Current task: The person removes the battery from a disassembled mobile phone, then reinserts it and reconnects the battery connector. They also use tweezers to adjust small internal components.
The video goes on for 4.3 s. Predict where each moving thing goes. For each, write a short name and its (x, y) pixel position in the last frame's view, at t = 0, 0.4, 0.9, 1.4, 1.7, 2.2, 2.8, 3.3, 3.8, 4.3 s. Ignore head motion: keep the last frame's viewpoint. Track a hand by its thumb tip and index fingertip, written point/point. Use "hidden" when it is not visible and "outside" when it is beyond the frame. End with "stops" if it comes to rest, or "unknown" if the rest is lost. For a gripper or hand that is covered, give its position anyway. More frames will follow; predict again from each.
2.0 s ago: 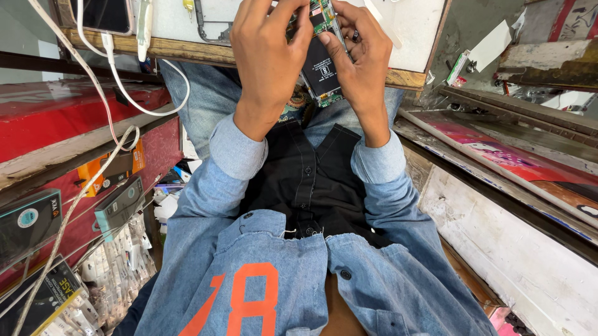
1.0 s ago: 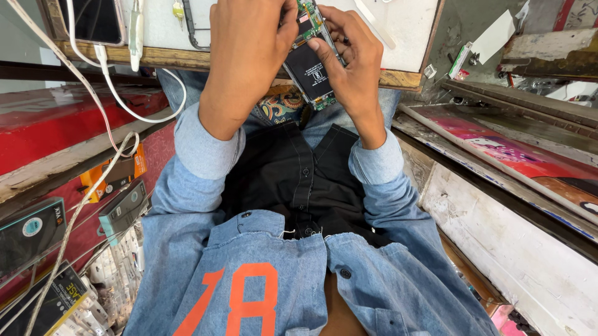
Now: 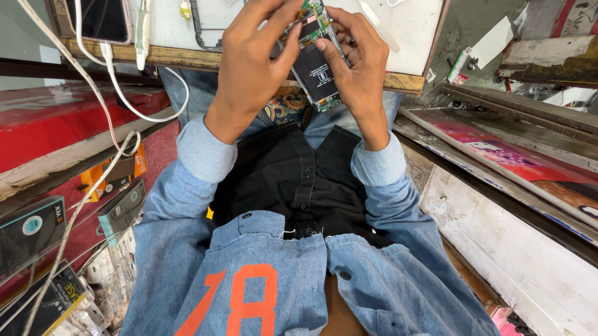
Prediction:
left hand: (296, 31)/(301, 1) (297, 26)/outside (309, 4)/outside (305, 6)/outside outside (284, 13)/outside (293, 17)/(289, 3) (284, 17)/outside (277, 19)/outside (275, 22)/(283, 7)
right hand: (315, 41)/(326, 8) (315, 40)/(325, 7) (314, 40)/(324, 7) (313, 40)/(324, 7) (317, 39)/(328, 4) (330, 30)/(340, 3) (328, 31)/(338, 5) (327, 30)/outside stops

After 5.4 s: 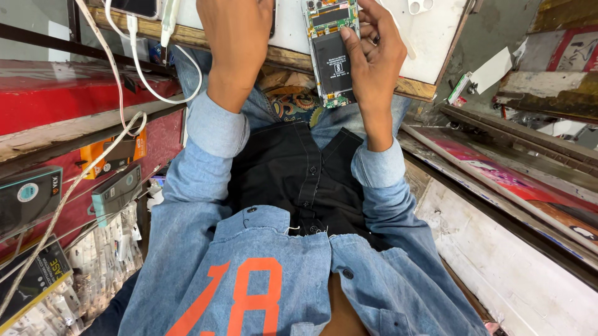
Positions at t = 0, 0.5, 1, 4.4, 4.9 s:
opened phone with black battery and green circuit board: (335, 53) (343, 49) (344, 40) stops
right hand: (344, 31)/(360, 1) (350, 32)/outside (352, 34)/outside (356, 24)/outside (342, 5)/outside

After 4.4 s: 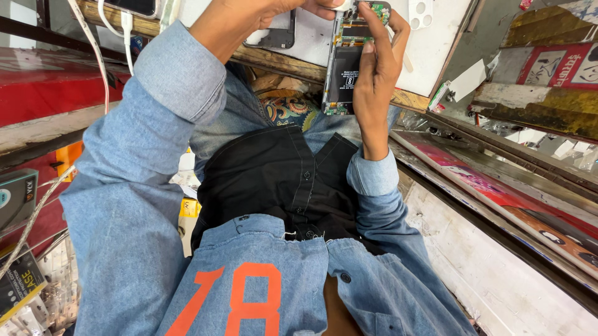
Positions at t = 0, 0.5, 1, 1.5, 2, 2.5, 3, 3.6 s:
right hand: (367, 40)/(362, 12) (352, 20)/(360, 5) (371, 12)/(367, 3) (372, 15)/(368, 9) (370, 16)/(366, 7) (366, 11)/(366, 6) (362, 12)/(361, 9) (374, 19)/(371, 17)

